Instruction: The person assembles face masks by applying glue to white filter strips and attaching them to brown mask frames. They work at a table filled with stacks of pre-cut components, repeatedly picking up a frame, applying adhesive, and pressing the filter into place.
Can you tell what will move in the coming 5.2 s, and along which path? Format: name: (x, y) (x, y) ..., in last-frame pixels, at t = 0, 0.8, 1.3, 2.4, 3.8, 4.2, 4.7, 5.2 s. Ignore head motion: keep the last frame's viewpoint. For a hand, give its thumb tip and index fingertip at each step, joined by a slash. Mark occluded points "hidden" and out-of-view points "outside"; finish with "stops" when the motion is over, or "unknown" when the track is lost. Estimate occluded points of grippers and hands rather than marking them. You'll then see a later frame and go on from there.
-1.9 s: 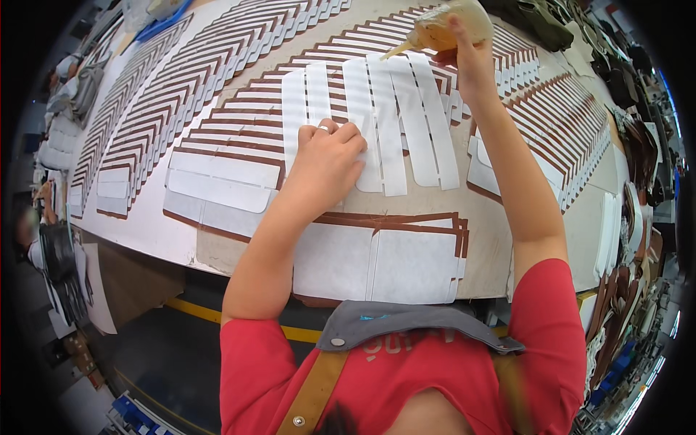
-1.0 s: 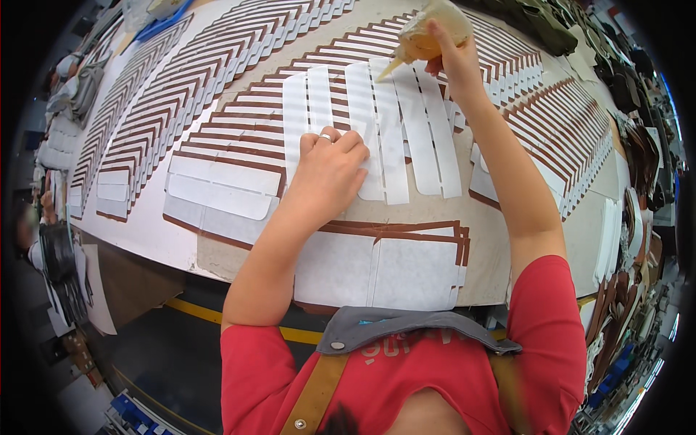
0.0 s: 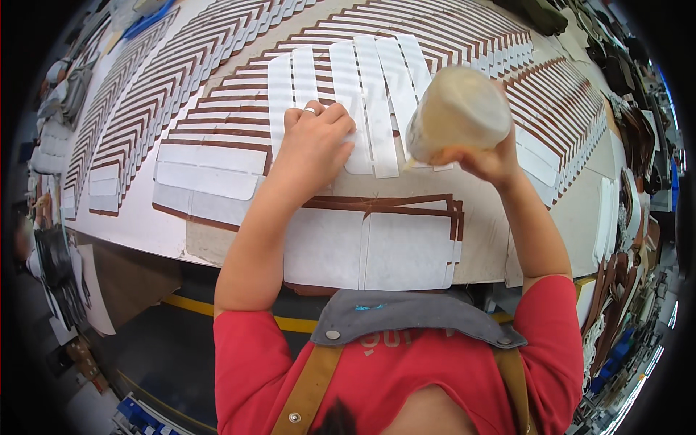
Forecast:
glue squeeze bottle: (457, 115) outside (430, 17) (501, 78) (587, 145) (538, 83) (483, 27) (483, 41)
white slotted strip: (406, 82) (406, 82) (406, 82) (406, 82) (415, 103) (426, 113) stops
left hand: (345, 143)/(347, 134) (346, 147)/(349, 136) (345, 146)/(349, 136) (346, 140)/(345, 132) (407, 34)/(409, 35) (375, 76)/(392, 71) (377, 129)/(393, 131) (378, 131)/(395, 132)
right hand: (439, 156)/(461, 79) outside (426, 11)/(438, 11) (530, 73)/(496, 69) (608, 152)/(589, 138) (566, 84)/(536, 76) (482, 20)/(481, 24) (484, 34)/(481, 38)

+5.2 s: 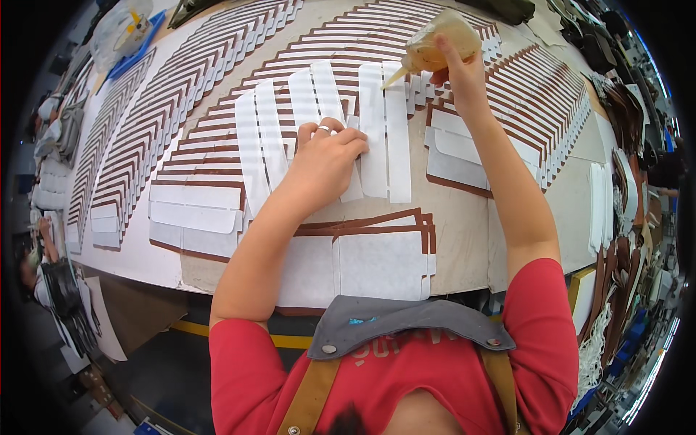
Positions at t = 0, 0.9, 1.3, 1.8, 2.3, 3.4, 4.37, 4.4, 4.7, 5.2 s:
glue squeeze bottle: (440, 45) (446, 122) (453, 33) (446, 52) (449, 131) (452, 33) (468, 130) (470, 135) (544, 139) (595, 222)
right hand: (438, 37)/(439, 41) (453, 112)/(444, 103) (451, 23)/(453, 26) (447, 43)/(448, 46) (442, 138)/(445, 108) (441, 27)/(455, 16) (468, 124)/(470, 106) (468, 131)/(471, 112) (569, 133)/(539, 124) (591, 209)/(608, 202)

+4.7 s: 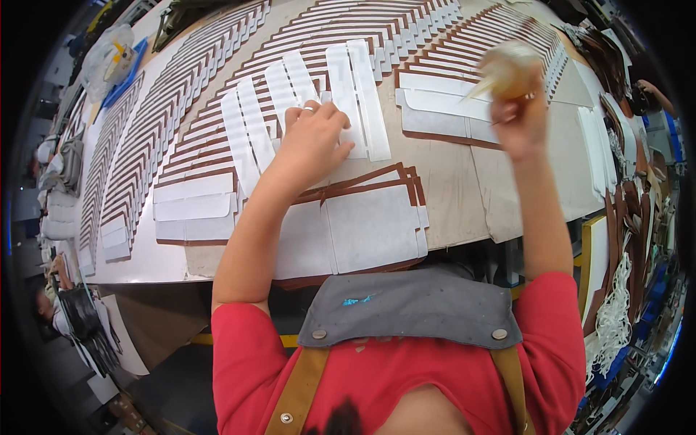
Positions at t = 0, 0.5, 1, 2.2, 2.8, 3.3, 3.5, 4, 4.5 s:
glue squeeze bottle: (508, 72) (594, 165) (588, 176) stops
white slotted strip: (358, 99) (359, 97) (336, 67) (334, 223) stops
left hand: (345, 141)/(343, 131) (345, 158)/(348, 158) (290, 114)/(289, 104) (271, 257)/(275, 239) (273, 255)/(278, 233) (268, 255)/(274, 233) (267, 252)/(272, 231) (311, 243)/(315, 229) (318, 244)/(321, 236)
right hand: (537, 66)/(505, 65) (588, 153)/(605, 145) (459, 109)/(467, 85) (419, 238)/(412, 219) (419, 240)/(408, 220) (415, 242)/(403, 211) (413, 240)/(401, 205) (377, 207)/(373, 193) (354, 201)/(354, 195)

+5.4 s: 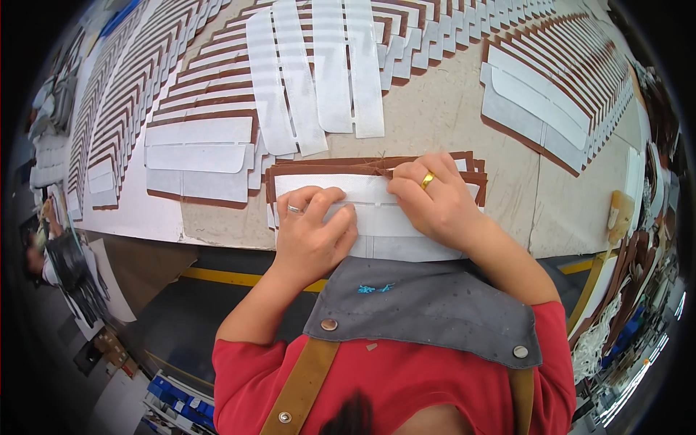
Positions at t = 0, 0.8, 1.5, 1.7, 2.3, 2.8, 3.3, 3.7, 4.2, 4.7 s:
white slotted strip: (374, 203) (371, 202) (376, 215) (402, 211) (526, 102) (524, 104) (529, 103) (532, 99) stops
white slotted strip: (348, 67) (348, 67) (348, 67) (348, 67) (348, 67) (348, 67) (348, 67) (348, 67) (349, 50) (393, 94)
brown-edged panel with white lining: (374, 217) (374, 217) (374, 230) (399, 221) (518, 119) (517, 118) (522, 117) (527, 113) stops
left hand: (343, 219)/(349, 211) (330, 217)/(341, 203) (283, 196)/(260, 164) (298, 206)/(282, 167) (465, 86)/(470, 57) (467, 88)/(471, 72) (471, 85)/(468, 73) (318, 113)/(316, 105) (330, 128)/(332, 127) (256, 153)/(251, 136)
right hand: (402, 200)/(396, 188) (416, 211)/(399, 198) (413, 193)/(412, 189) (469, 219)/(467, 206) (576, 117)/(579, 111) (574, 121)/(580, 115) (577, 122)/(580, 116) (592, 134)/(590, 125) (555, 132)/(554, 121) (466, 97)/(466, 70)

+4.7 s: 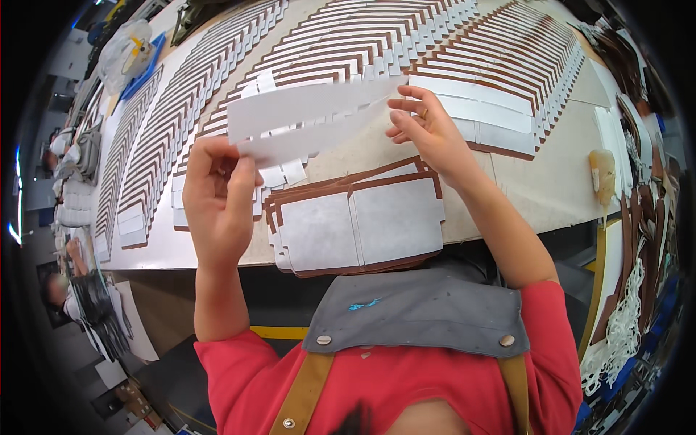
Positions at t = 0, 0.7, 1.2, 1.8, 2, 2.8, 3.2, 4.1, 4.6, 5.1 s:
white slotted strip: (315, 120) (345, 198) (358, 219) (361, 218) (361, 219) (356, 215) (356, 218) (355, 216) (366, 217) (356, 222)
left hand: (244, 164)/(241, 154) (271, 240)/(259, 234) (295, 249)/(299, 226) (299, 247)/(302, 223) (297, 247)/(302, 224) (294, 245)/(297, 222) (298, 248)/(299, 224) (340, 244)/(346, 217) (336, 247)/(343, 219) (283, 222)/(260, 193)
right hand: (395, 113)/(398, 94) (439, 191)/(447, 167) (441, 223)/(432, 207) (444, 223)/(434, 207) (443, 222)/(432, 203) (407, 198)/(403, 185) (375, 194)/(374, 187) (372, 218)/(357, 205) (446, 202)/(436, 173) (395, 197)/(395, 190)

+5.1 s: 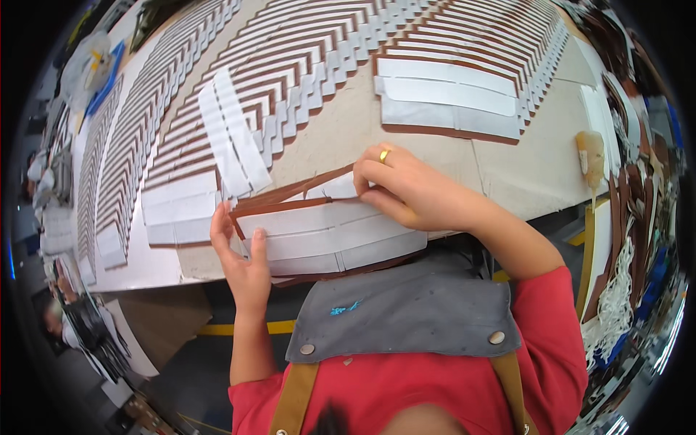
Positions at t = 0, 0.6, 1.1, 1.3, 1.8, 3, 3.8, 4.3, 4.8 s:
white slotted strip: (329, 226) (434, 98) (438, 95) (435, 96) (440, 88) stops
white slotted strip: (232, 133) (232, 133) (232, 133) (232, 133) (232, 133) (239, 165) (338, 216) stops
brown-edged panel with white lining: (333, 236) (434, 116) (438, 114) (436, 112) (440, 104) stops
left hand: (254, 232)/(226, 205) (365, 90)/(364, 58) (370, 96)/(371, 79) (371, 98)/(371, 84) (268, 136)/(263, 125) (163, 250)/(156, 228) (274, 267)/(269, 244) (271, 264)/(264, 238) (273, 263)/(267, 236)
right hand: (369, 196)/(368, 189) (507, 93)/(511, 85) (503, 93)/(510, 85) (503, 95)/(505, 89) (527, 94)/(523, 85) (347, 116)/(352, 91) (419, 199)/(401, 184) stops

